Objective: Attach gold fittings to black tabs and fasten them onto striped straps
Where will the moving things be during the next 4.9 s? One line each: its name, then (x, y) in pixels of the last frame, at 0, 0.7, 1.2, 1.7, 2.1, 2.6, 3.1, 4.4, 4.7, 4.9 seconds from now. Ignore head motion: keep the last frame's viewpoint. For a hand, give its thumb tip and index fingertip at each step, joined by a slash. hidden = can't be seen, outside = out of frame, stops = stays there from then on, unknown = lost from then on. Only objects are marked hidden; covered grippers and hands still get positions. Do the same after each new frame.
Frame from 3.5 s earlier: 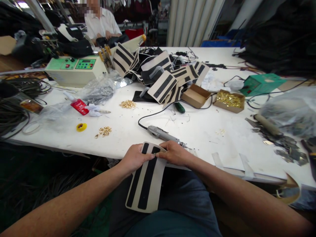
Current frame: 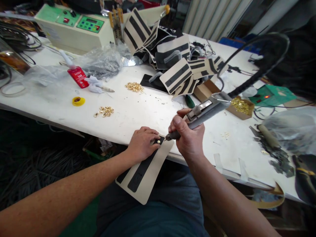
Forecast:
gray electric screwdriver: (197, 117) (185, 118) (182, 118) (173, 117) (171, 116) (189, 127) (168, 118) (196, 128) (183, 117) (177, 115)
right hand: (175, 117)/(179, 114) (159, 121)/(164, 122) (156, 123)/(160, 128) (151, 128)/(157, 130) (152, 125)/(158, 130) (160, 128)/(167, 133) (148, 127)/(155, 131) (170, 131)/(173, 132) (159, 123)/(166, 128) (154, 121)/(162, 127)

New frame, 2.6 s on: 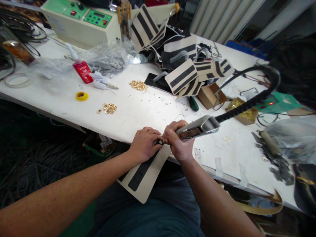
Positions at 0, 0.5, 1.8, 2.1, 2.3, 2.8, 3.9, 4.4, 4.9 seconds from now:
gray electric screwdriver: (194, 130) (173, 119) (201, 131) (188, 119) (182, 116) (167, 110) (179, 133) stops
left hand: (160, 145)/(162, 141) (160, 144)/(161, 138) (160, 144)/(162, 139) (160, 145)/(162, 139) (160, 145)/(161, 139) (159, 145)/(159, 141) (160, 144)/(158, 130) stops
right hand: (166, 129)/(171, 134) (153, 127)/(160, 131) (175, 132)/(178, 134) (164, 124)/(170, 129) (159, 122)/(167, 128) (150, 115)/(160, 123) (164, 143)/(160, 141) (170, 143)/(169, 144) (192, 149)/(188, 150)

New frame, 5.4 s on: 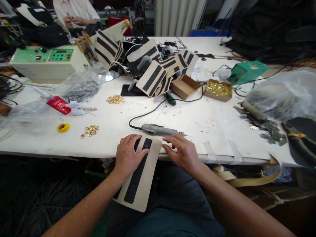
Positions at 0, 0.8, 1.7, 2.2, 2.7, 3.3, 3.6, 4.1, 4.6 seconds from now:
beige and black striped panel: (137, 174) (136, 170) (148, 164) (139, 197) (136, 228) outside outside (142, 226) (141, 217)
gold ring fitting: hidden hidden (147, 145) (143, 165) (135, 202) (137, 214) (138, 216) (142, 211) (140, 204)
left hand: (145, 149)/(141, 137) (145, 148)/(141, 140) (142, 162)/(146, 165) (127, 203)/(133, 201) (125, 233)/(131, 227) outside/(133, 233) (130, 232)/(135, 229) (132, 221)/(136, 223) (133, 210)/(136, 218)
right hand: (164, 144)/(162, 140) (151, 145)/(152, 140) (152, 143)/(149, 142) (143, 158)/(144, 159) (141, 208)/(138, 215) (141, 215)/(136, 219) (142, 217)/(134, 223) (146, 209)/(140, 216) (146, 203)/(140, 206)

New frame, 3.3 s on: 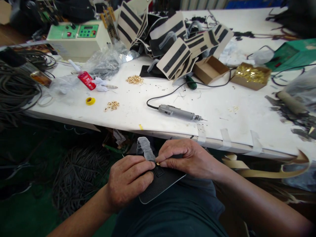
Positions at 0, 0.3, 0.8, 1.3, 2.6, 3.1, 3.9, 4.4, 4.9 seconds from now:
beige and black striped panel: (159, 179) (159, 179) (160, 175) (159, 169) (160, 160) (160, 159) (160, 159) (160, 159) (161, 156)
left hand: (150, 178)/(153, 177) (151, 175)/(154, 175) (150, 172)/(155, 172) (151, 165)/(156, 168) (162, 153)/(161, 148) (164, 151)/(161, 147) (164, 152)/(161, 147) (164, 154)/(161, 148) (166, 143)/(162, 138)
right hand: (161, 165)/(157, 167) (162, 166)/(156, 168) (164, 164)/(159, 167) (164, 160)/(159, 162) (166, 151)/(171, 160) unknown

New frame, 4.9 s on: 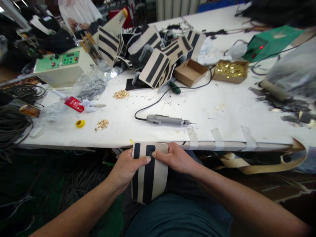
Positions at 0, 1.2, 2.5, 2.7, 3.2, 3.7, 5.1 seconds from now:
beige and black striped panel: (150, 172) (140, 160) (141, 158) (141, 157) (141, 154) (141, 158) (150, 146)
left hand: (153, 158)/(151, 152) (147, 137)/(146, 135) (147, 136)/(148, 131) (148, 136)/(148, 130) (148, 134)/(148, 130) (148, 135)/(149, 131) (149, 138)/(149, 134)
right hand: (153, 155)/(156, 159) (151, 134)/(154, 135) (150, 132)/(152, 133) (151, 130)/(152, 129) (152, 131)/(152, 129) (152, 131)/(152, 126) (223, 109)/(220, 109)

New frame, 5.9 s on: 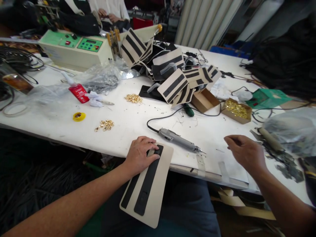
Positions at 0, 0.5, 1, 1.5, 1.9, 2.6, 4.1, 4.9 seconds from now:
beige and black striped panel: (147, 184) (144, 185) (144, 185) (144, 185) (144, 184) (144, 184) (142, 179) (154, 159)
left hand: (156, 154)/(158, 149) (157, 154)/(158, 148) (156, 154)/(157, 148) (156, 154)/(157, 148) (156, 154)/(157, 147) (156, 154)/(157, 148) (155, 154)/(151, 132) (151, 154)/(158, 151)
right hand: (224, 140)/(223, 140) (160, 150)/(158, 154) (159, 151)/(159, 152) (158, 151)/(159, 152) (158, 151)/(159, 153) (158, 151)/(158, 152) (159, 151)/(163, 151) (163, 151)/(159, 149)

